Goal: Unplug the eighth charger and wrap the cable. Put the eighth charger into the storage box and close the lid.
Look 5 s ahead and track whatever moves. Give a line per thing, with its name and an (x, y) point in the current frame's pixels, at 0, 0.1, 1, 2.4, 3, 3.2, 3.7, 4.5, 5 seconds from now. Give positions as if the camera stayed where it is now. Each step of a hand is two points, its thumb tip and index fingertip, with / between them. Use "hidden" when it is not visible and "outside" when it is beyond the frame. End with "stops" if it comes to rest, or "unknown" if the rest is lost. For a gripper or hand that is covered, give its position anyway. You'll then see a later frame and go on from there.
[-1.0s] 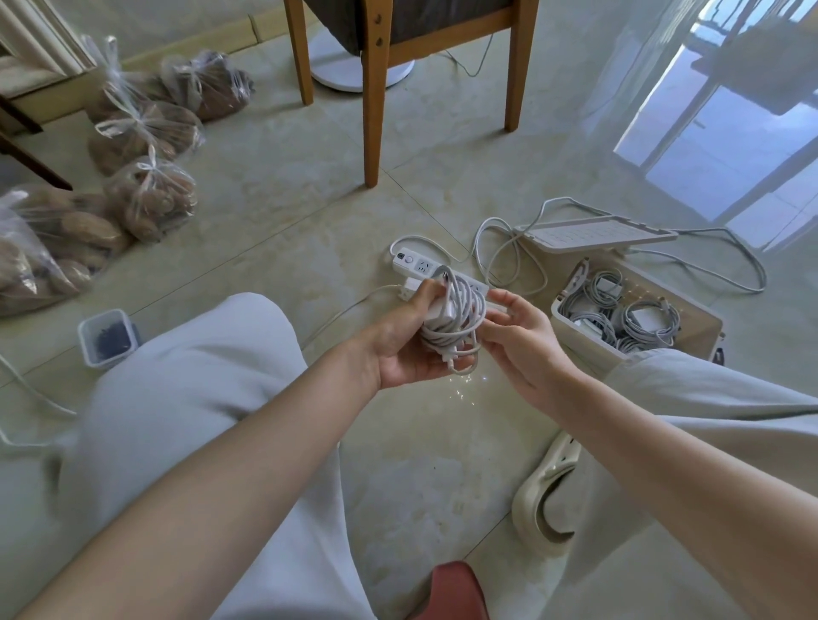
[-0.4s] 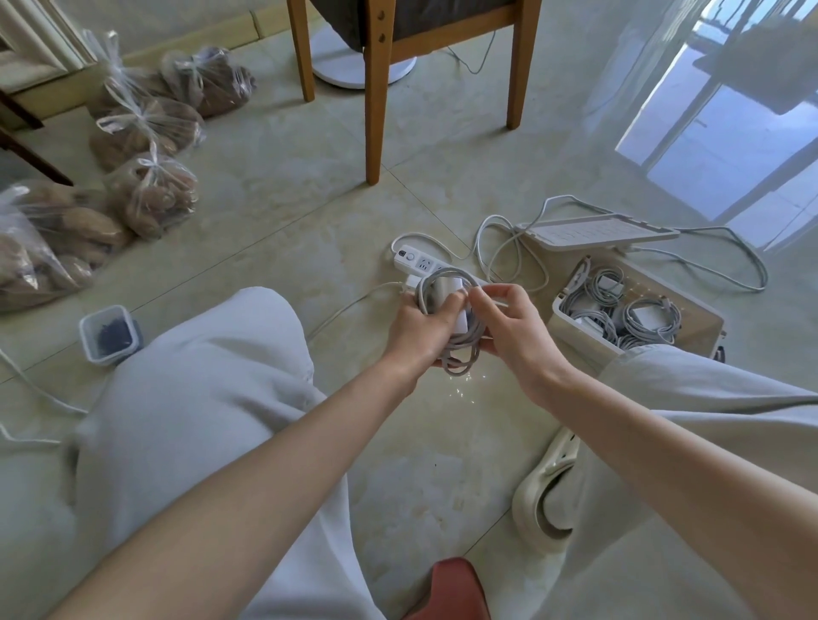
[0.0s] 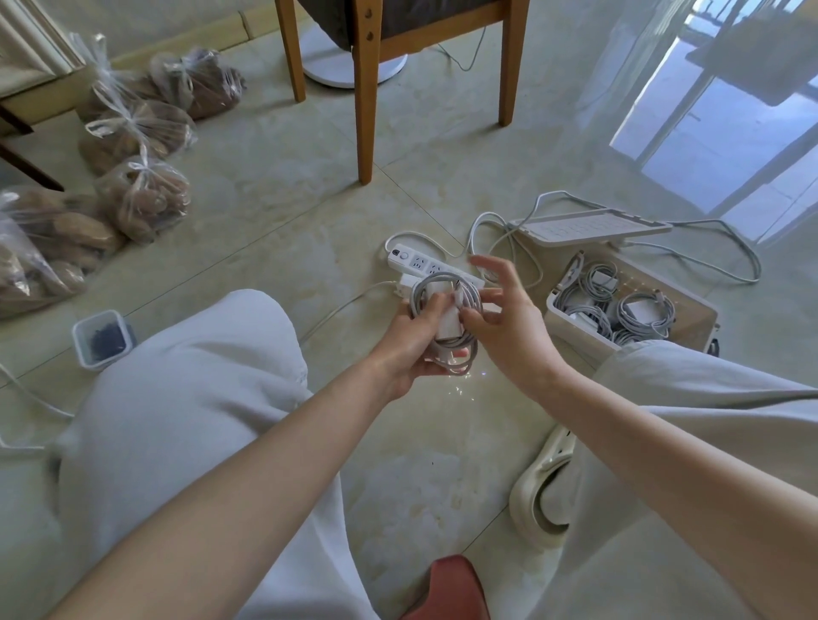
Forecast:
white charger with coiled cable: (446, 314) (442, 316) (444, 302) (549, 214) (605, 276) (586, 284) (587, 282) (587, 279) (592, 289)
beige woven-pattern box lid: (591, 228) (591, 228) (591, 228) (591, 228) (591, 228) (591, 228) (591, 228) (601, 227) (625, 205)
left hand: (456, 291)/(461, 307) (448, 290)/(451, 314) (451, 280)/(470, 313) (544, 189)/(538, 203) (570, 276)/(562, 267) (573, 283)/(562, 270) (557, 274)/(551, 272) (576, 254)/(577, 241) (597, 242)/(596, 231)
right hand: (463, 309)/(463, 266) (459, 313)/(439, 283) (492, 255)/(497, 255) (546, 176)/(533, 212) (600, 278)/(642, 249) (588, 292)/(612, 254) (580, 275)/(607, 265) (580, 269)/(600, 264) (596, 290)/(593, 279)

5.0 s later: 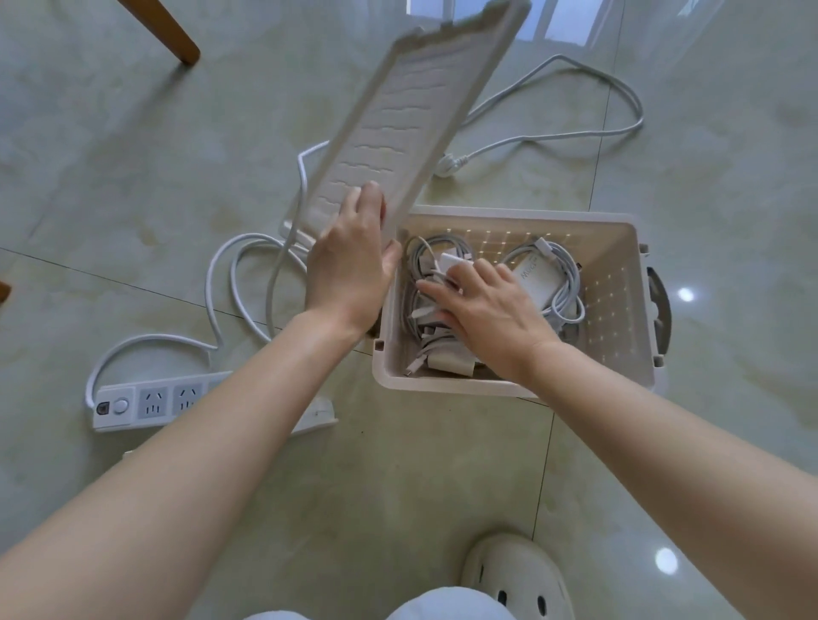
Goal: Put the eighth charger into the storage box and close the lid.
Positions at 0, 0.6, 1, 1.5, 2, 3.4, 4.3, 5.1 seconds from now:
white charger with coiled cable: (437, 302) (467, 315) hidden hidden hidden hidden hidden hidden
beige woven-pattern box lid: (399, 130) (504, 155) (514, 237) (512, 277) (512, 288) (521, 301) stops
left hand: (392, 229)/(378, 212) (435, 281)/(427, 269) (430, 322)/(436, 310) (416, 346)/(422, 367) (449, 364)/(442, 340) (395, 318)/(378, 302) (393, 291)/(402, 291) (453, 302)/(467, 253)
right hand: (442, 306)/(430, 281) (503, 313)/(488, 273) (499, 331)/(483, 310) (503, 366)/(483, 366) (466, 348)/(482, 277) (461, 362)/(493, 279) stops

